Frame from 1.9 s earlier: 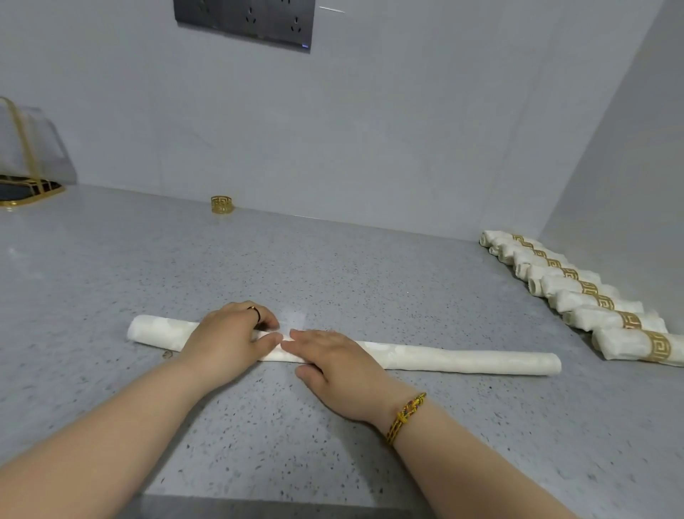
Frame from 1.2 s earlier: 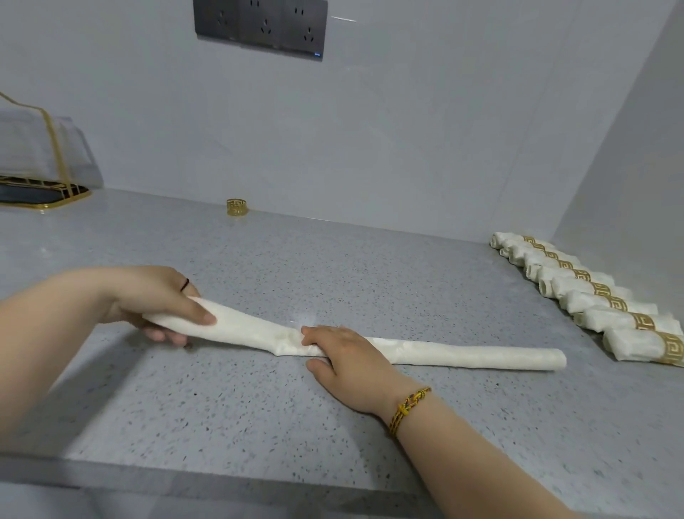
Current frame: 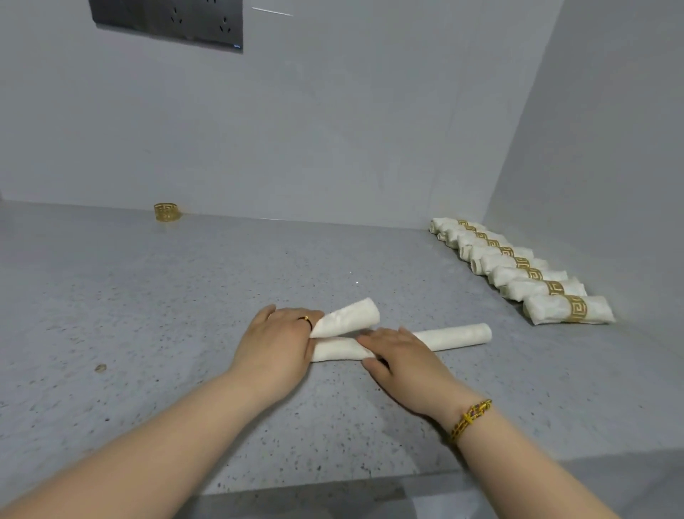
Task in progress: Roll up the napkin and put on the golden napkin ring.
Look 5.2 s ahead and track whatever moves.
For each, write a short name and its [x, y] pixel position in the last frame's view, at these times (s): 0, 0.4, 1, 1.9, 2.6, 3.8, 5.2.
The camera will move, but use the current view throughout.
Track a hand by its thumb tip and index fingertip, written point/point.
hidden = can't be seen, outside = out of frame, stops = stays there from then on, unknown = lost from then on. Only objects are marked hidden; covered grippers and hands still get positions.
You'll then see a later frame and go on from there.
white cloth napkin: [347, 346] [360, 344] [364, 340] [320, 343] [324, 355] [316, 346] [95, 271]
golden napkin ring: [167, 212] [167, 212] [167, 212] [167, 212] [167, 212] [167, 212] [153, 208]
left hand: [309, 322]/[334, 311] [362, 358]/[351, 317] [368, 322]/[341, 341] [317, 347]/[303, 275] [336, 339]/[341, 307] [325, 358]/[314, 353] [97, 246]/[96, 250]
right hand: [358, 348]/[344, 323] [366, 343]/[354, 327] [445, 320]/[473, 291] [367, 321]/[341, 290] [347, 361]/[316, 339] [333, 340]/[327, 329] [173, 215]/[157, 196]

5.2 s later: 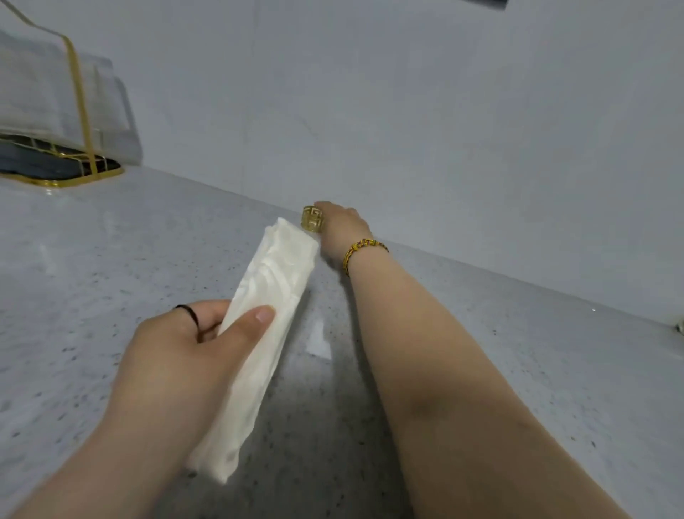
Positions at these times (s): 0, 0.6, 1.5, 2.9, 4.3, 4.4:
white cloth napkin: [256, 342] [260, 347] [618, 453] outside outside outside
golden napkin ring: [312, 218] [321, 224] outside outside outside outside
left hand: [266, 295]/[265, 303] [268, 301]/[266, 318] [615, 403]/[655, 444] outside outside/[640, 451] outside/[620, 443]
right hand: [333, 233]/[316, 202] [330, 225]/[326, 225] [682, 499]/[683, 447] outside outside/[629, 461] outside/[604, 476]

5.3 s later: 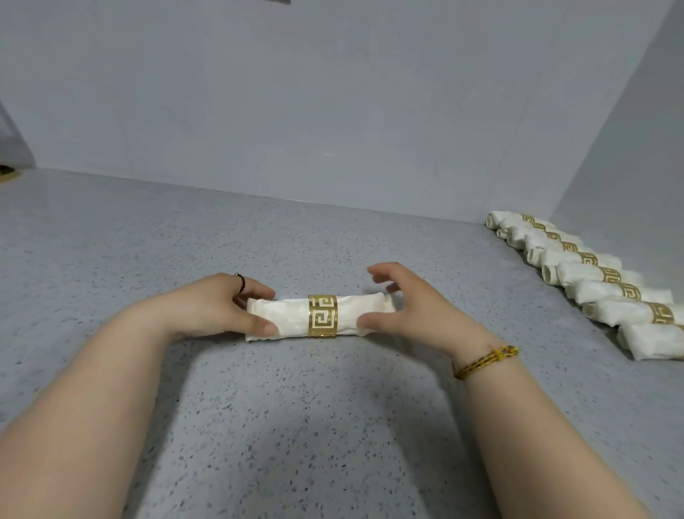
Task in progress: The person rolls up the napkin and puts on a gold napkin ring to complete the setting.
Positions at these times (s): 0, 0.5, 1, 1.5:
white cloth napkin: [320, 317] [358, 313] [654, 378] outside
golden napkin ring: [323, 316] [358, 313] [660, 378] outside
left hand: [287, 338]/[286, 300] [313, 325]/[320, 306] [626, 377]/[599, 352] outside/[662, 334]
right hand: [350, 315]/[357, 265] [416, 312]/[422, 314] outside outside

